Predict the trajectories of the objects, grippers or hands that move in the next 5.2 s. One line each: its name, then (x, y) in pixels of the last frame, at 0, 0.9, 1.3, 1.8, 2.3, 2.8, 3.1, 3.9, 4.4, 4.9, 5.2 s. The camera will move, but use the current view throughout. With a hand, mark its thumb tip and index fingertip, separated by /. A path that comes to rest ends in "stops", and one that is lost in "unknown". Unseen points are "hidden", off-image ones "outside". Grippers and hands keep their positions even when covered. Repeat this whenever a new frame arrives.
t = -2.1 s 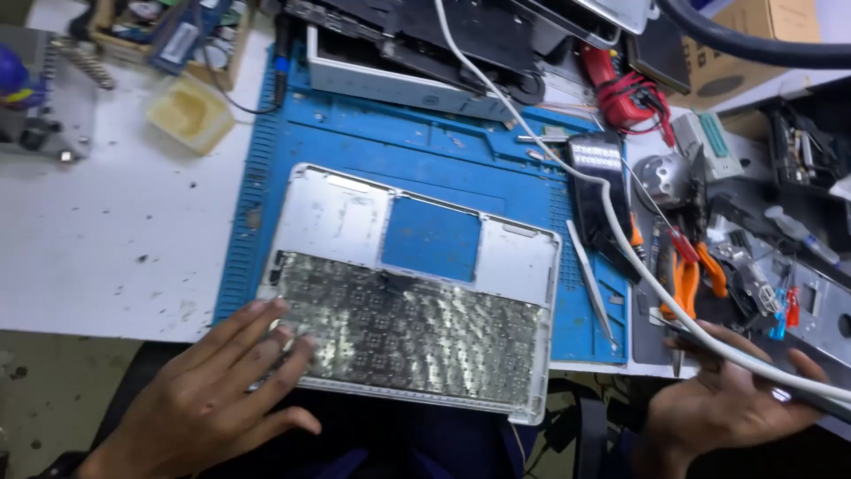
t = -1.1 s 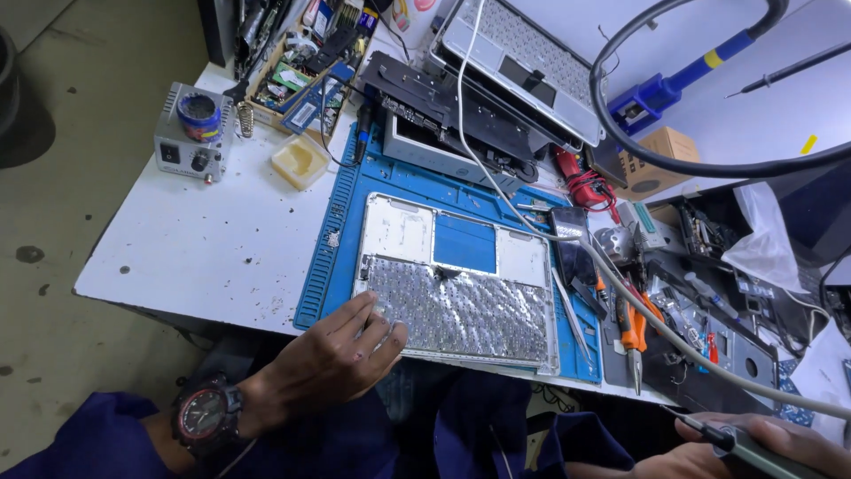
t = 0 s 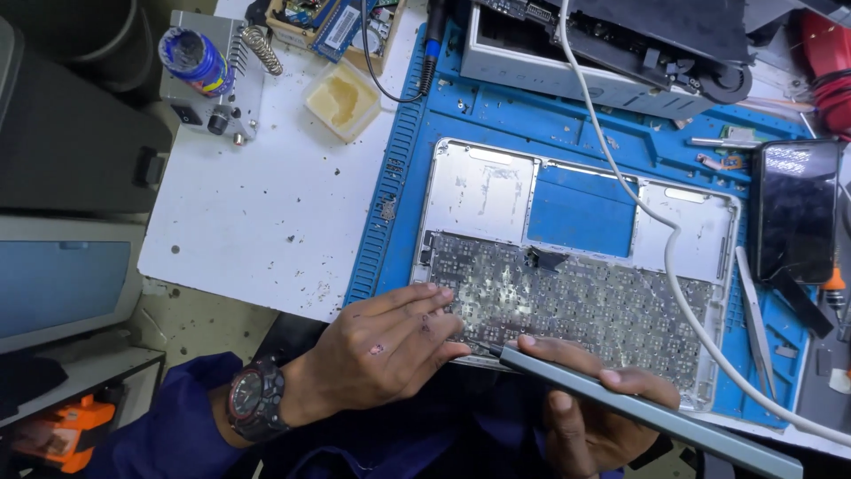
grey pen-style electric screwdriver: (652, 415) (646, 409) (644, 410) (645, 404) (642, 404) (640, 401) (639, 396) (613, 408) (555, 363) (510, 361) (506, 361)
left hand: (471, 348)/(458, 323) (466, 339)/(459, 327) (468, 342)/(457, 327) (471, 347)/(457, 329) (471, 348)/(454, 330) (469, 349)/(455, 333) (469, 347)/(453, 332) (409, 334)/(438, 323) (408, 317)/(407, 322) (394, 320)/(409, 323) (393, 323)/(408, 325)
right hand: (568, 388)/(606, 379) (561, 385)/(599, 380) (560, 385)/(600, 377) (561, 382)/(600, 372) (558, 383)/(597, 373) (556, 384)/(596, 374) (553, 382)/(594, 372) (545, 393)/(617, 334) (488, 367)/(595, 328) (461, 365)/(492, 337) (455, 362)/(479, 327)

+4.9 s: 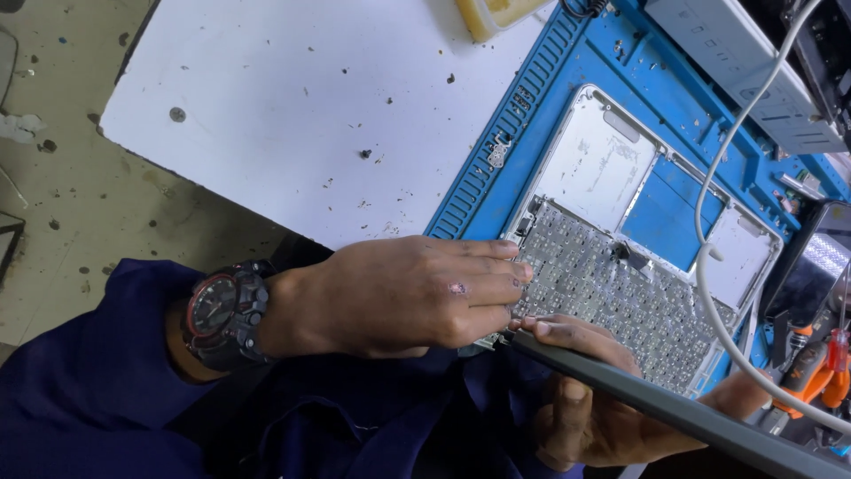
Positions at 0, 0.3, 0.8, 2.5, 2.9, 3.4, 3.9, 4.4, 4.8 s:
grey pen-style electric screwdriver: (691, 415) (680, 412) (641, 433) (606, 421) (613, 380) (606, 378) (573, 397) (572, 408) (573, 419)
left hand: (491, 309)/(496, 311) (485, 310)/(491, 312) (476, 315)/(502, 320) (481, 320)/(469, 311) (467, 304)/(475, 312) (467, 302)/(468, 314) (463, 304)/(469, 316) (468, 319)/(488, 320) (463, 310)/(476, 331)
right hand: (575, 384)/(686, 387) (568, 378)/(646, 361) (543, 390)/(614, 380) (525, 381)/(586, 382) (538, 360)/(597, 343) (533, 357)/(591, 340) (513, 375)/(561, 369) (514, 380)/(551, 361) (517, 383)/(539, 358)

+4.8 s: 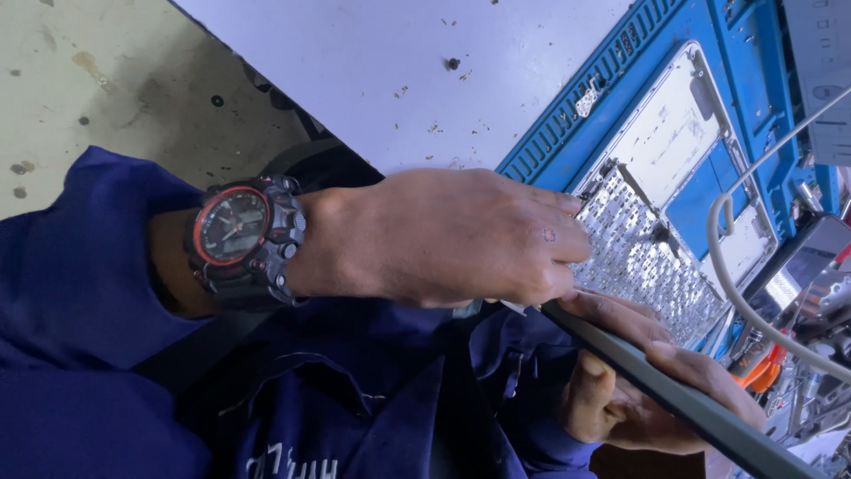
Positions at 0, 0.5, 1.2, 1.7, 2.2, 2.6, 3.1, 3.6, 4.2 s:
grey pen-style electric screwdriver: (685, 403) (773, 457) (721, 400) (708, 401) (680, 407) (676, 402) (681, 391) stops
left hand: (535, 275)/(548, 299) (521, 261)/(512, 281) (535, 269)/(540, 276) (538, 268)/(524, 279) (527, 274)/(544, 280) (533, 271)/(538, 286) (531, 267)/(545, 286) (542, 286)/(548, 280) (527, 272)/(544, 284)
right hand: (603, 358)/(655, 338) (687, 400)/(729, 391) (625, 357)/(706, 354) (621, 374)/(700, 382) (608, 370)/(682, 378) (604, 373)/(681, 369) (607, 356)/(675, 360) (612, 365)/(691, 352) (594, 376)/(675, 349)

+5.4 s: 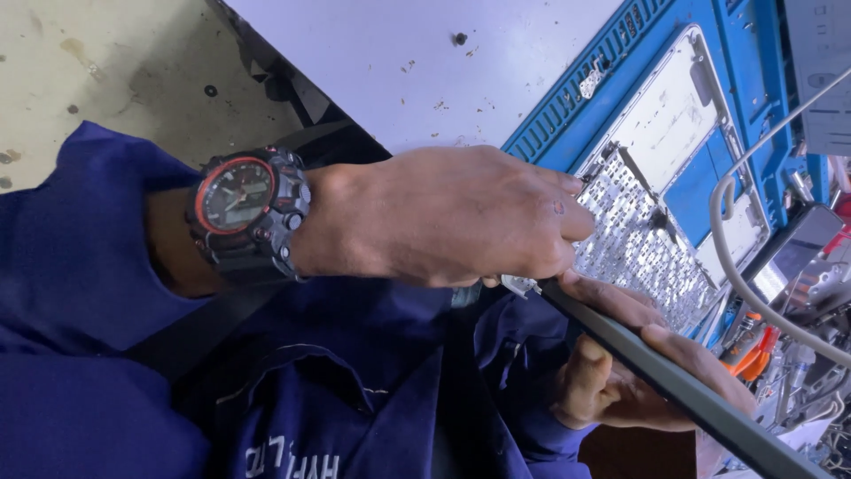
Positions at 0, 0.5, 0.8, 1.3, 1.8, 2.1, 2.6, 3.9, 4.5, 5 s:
grey pen-style electric screwdriver: hidden outside outside outside outside outside outside hidden outside (794, 362)
left hand: (536, 263)/(555, 279) (516, 265)/(524, 274) (563, 300)/(563, 297) (537, 335)/(587, 318) outside/(758, 468) outside (646, 419)/(738, 350) (660, 364)/(663, 336) (637, 357)/(656, 337) (686, 361)/(695, 335)

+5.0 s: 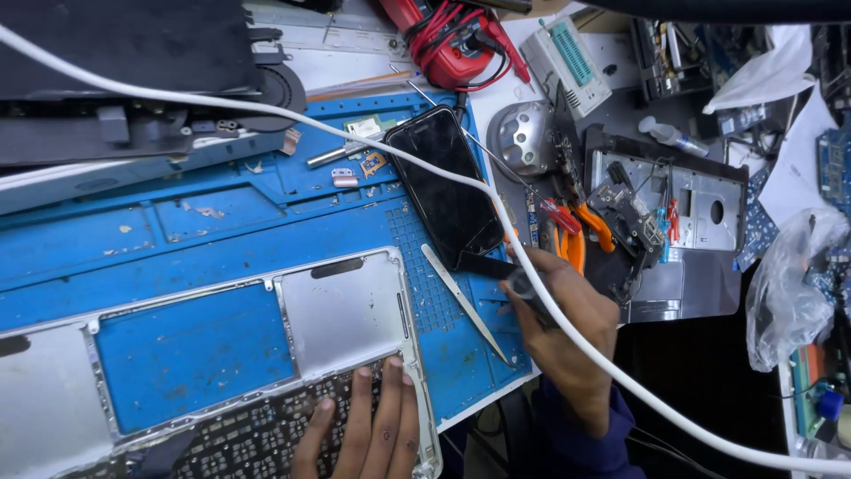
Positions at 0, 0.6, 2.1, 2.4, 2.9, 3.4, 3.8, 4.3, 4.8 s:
grey pen-style electric screwdriver: (528, 291) (558, 276) (759, 426) (613, 374) (516, 360) (517, 355) (527, 355) (522, 341) (580, 371)
left hand: (416, 421)/(409, 378) (398, 450)/(393, 404) (407, 438)/(405, 407) (407, 434)/(407, 393) (413, 419)/(405, 384) (410, 411)/(408, 385) (413, 417)/(407, 382) (411, 416)/(407, 384) (416, 425)/(406, 379)
right hand: (506, 283)/(522, 278) (525, 307)/(542, 297) (742, 416)/(600, 342) (558, 331)/(572, 295) (489, 324)/(505, 293) (486, 324)/(504, 304) (498, 323)/(512, 295) (499, 318)/(510, 289) (564, 307)/(593, 276)

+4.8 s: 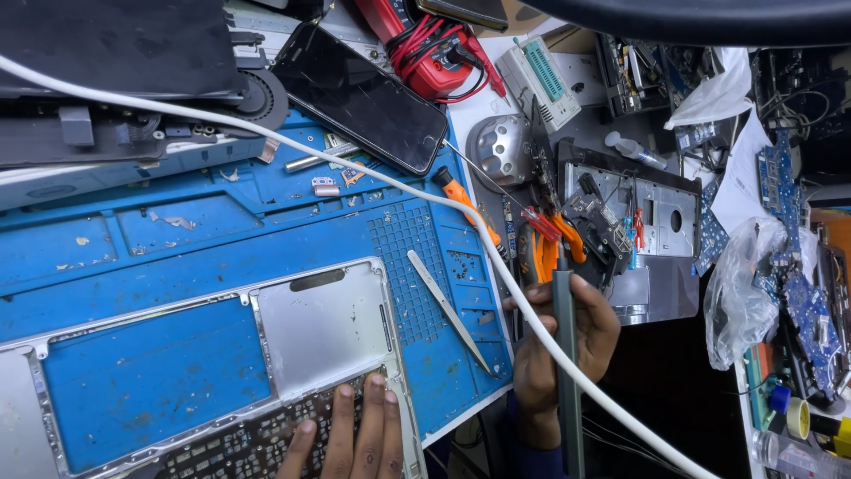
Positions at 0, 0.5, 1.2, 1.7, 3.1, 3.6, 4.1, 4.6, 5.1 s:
grey pen-style electric screwdriver: (568, 379) (606, 341) (604, 340) (603, 339) outside outside (579, 458) (556, 470) (551, 466)
left hand: (402, 442)/(390, 395) (401, 444)/(390, 394) (397, 439)/(390, 392) (396, 447)/(391, 396) outside outside outside outside outside
right hand: (550, 316)/(578, 284) (521, 291)/(525, 277) (516, 288)/(525, 276) (520, 291)/(529, 278) outside outside/(525, 466) outside/(522, 416) outside/(501, 469) outside/(517, 459)

